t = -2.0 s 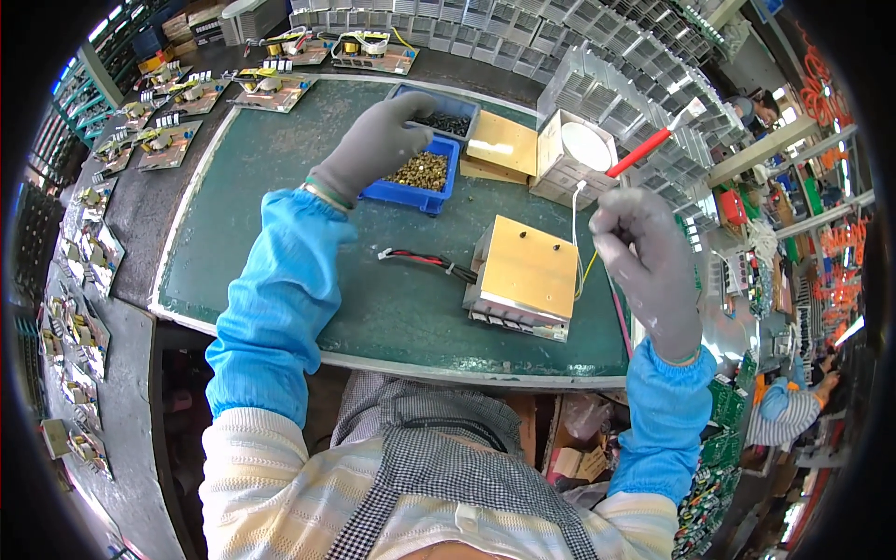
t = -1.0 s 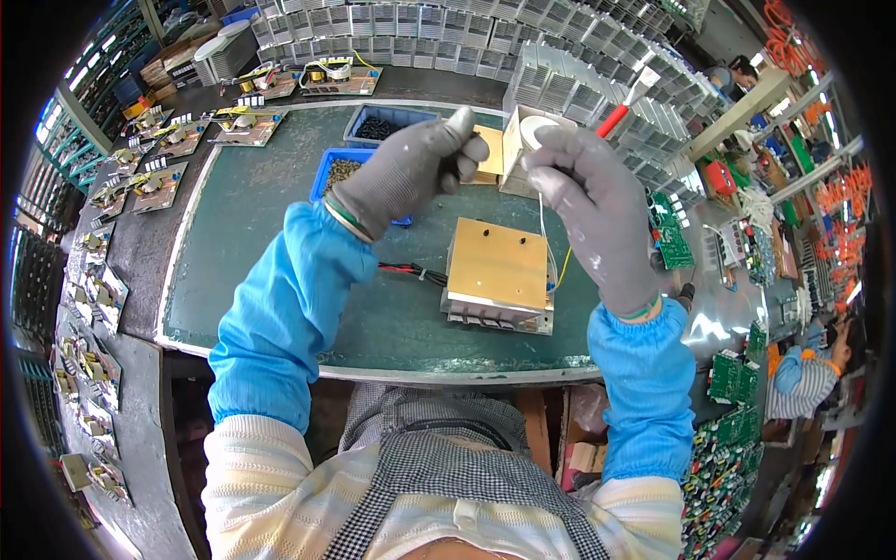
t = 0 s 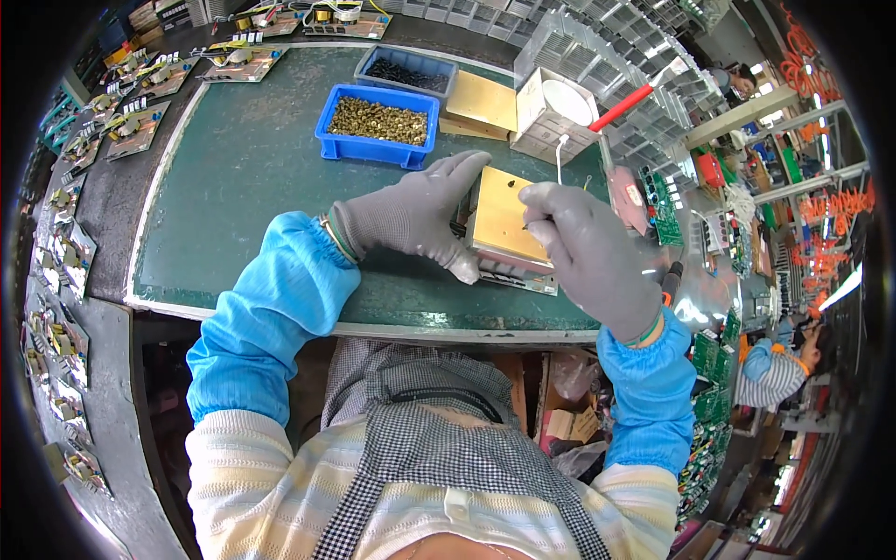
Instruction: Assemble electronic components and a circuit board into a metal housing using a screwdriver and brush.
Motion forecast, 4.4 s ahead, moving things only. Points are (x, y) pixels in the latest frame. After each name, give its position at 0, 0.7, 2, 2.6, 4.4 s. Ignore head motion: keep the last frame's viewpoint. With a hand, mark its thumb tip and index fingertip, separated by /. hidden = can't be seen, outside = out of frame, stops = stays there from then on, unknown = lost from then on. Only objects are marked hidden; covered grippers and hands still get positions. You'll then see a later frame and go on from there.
green circuit board with red capacitors: (661, 207) (661, 207) (661, 207) (661, 207) (685, 214)
small black spacer: (525, 227) hidden hidden (509, 238) (509, 238)
right hand: (538, 224)/(529, 195) (521, 238)/(510, 212) (502, 247)/(503, 223) (554, 239)/(560, 216) (713, 248)/(706, 245)

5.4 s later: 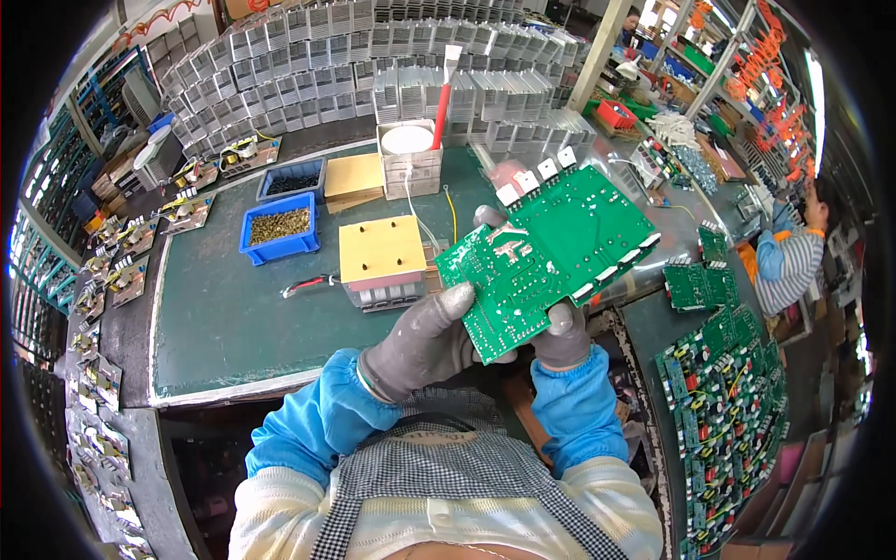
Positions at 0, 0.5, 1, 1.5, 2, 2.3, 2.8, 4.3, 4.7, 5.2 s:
metal heatsink assembly with yellow plate and wires: (384, 260) (384, 260) (384, 260) (357, 269) (350, 276) (350, 275) (340, 261) hidden hidden (395, 289)
green circuit board with red capacitors: (546, 255) (567, 235) (554, 187) (406, 251) (389, 250) (391, 252) (401, 259) (381, 244) (379, 249) (392, 253)
left hand: (458, 280)/(512, 274) (452, 331)/(497, 306) (360, 325)/(346, 231) (364, 315)/(353, 238) (361, 319)/(353, 240) (363, 317)/(354, 240) (363, 309)/(351, 210) (373, 310)/(361, 219) (376, 308)/(363, 215) (372, 291)/(357, 234)
right hand: (561, 312)/(506, 212) (544, 270)/(514, 197) (523, 265)/(526, 193) (451, 271)/(410, 192) (437, 288)/(408, 213) (446, 286)/(412, 214) (454, 275)/(413, 214) (397, 297)/(390, 204) (399, 299)/(395, 211) (405, 277)/(388, 213)

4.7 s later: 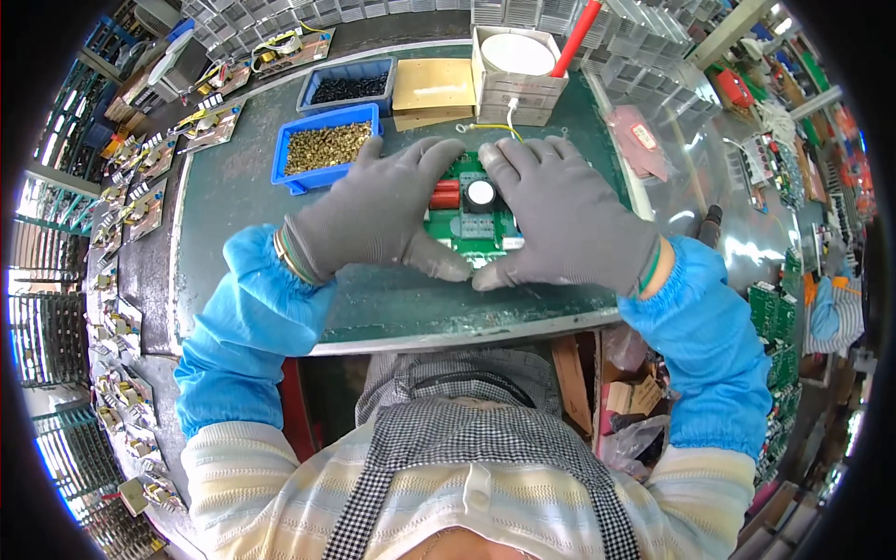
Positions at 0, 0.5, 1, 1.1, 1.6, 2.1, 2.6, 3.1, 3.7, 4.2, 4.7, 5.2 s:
metal heatsink assembly with yellow plate and wires: hidden (490, 263) (482, 265) (482, 264) (469, 267) (477, 267) (479, 269) (481, 265) (472, 269) (474, 270) stops
green circuit board with red capacitors: (480, 210) (495, 209) (476, 214) (470, 207) (466, 213) (463, 217) (464, 226) (461, 228) (448, 221) (453, 225) (442, 228) (450, 224)
left hand: (461, 282)/(455, 148) (457, 257)/(441, 169) (435, 225)/(398, 135) (361, 222)/(357, 178) (379, 201)/(388, 179) (370, 180)/(400, 179) (426, 208)/(426, 205) (436, 193)/(419, 203) (380, 185)/(380, 185) (332, 183)/(357, 173) (369, 227)/(390, 207) (415, 213)/(403, 206)
right hand: (490, 271)/(502, 152) (506, 250)/(493, 153) (500, 257)/(485, 178) (507, 258)/(487, 177) (509, 259)/(459, 133) (507, 261)/(454, 138) (505, 262)/(467, 147) (500, 259)/(471, 166) (487, 262)/(475, 210) (450, 255)/(440, 208) (473, 267)/(455, 208) (485, 263)/(476, 205)

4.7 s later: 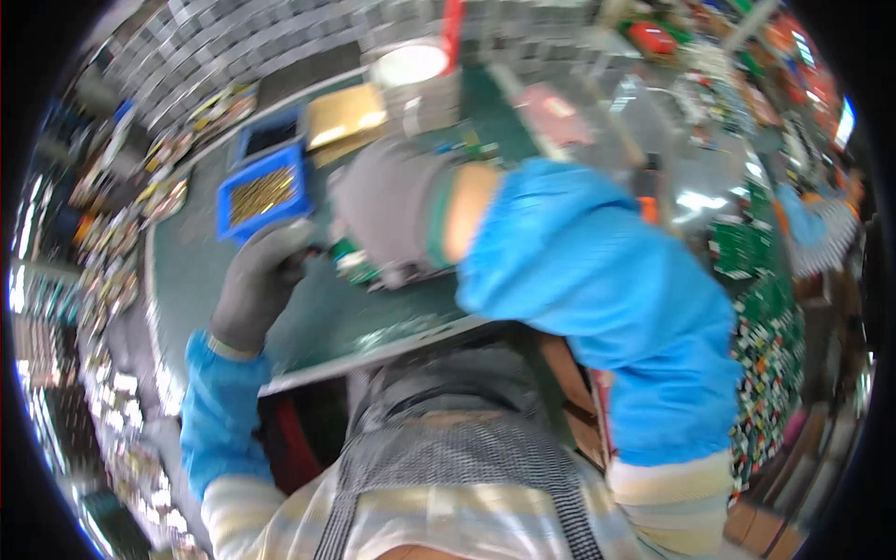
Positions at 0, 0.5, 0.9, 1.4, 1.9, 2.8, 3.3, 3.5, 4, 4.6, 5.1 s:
metal heatsink assembly with yellow plate and wires: (407, 274) (409, 276) (403, 275) (407, 278) hidden hidden (400, 279) (407, 274) (403, 279) (416, 256) (400, 267)
green circuit board with red capacitors: (367, 245) (373, 239) (366, 239) (365, 244) (370, 246) (365, 249) (386, 228) (396, 226) (396, 226) (422, 202) (422, 213)
left hand: (301, 259)/(314, 238) (336, 237)/(332, 234) (338, 234)/(314, 247) (335, 238)/(318, 226) (326, 253)/(317, 241) (321, 254)/(304, 244) (318, 258)/(315, 230) (338, 260)/(334, 241) (342, 269)/(340, 246) (329, 285)/(324, 261) (334, 284)/(331, 265)
right hand: (403, 274)/(377, 225) (410, 268)/(392, 217) (407, 273)/(391, 223) (401, 257)/(377, 201) (413, 283)/(372, 195) (407, 285)/(364, 213) (418, 271)/(380, 174) (428, 268)/(384, 172) (428, 266)/(382, 170) (564, 229)/(562, 143) (441, 279)/(434, 245)

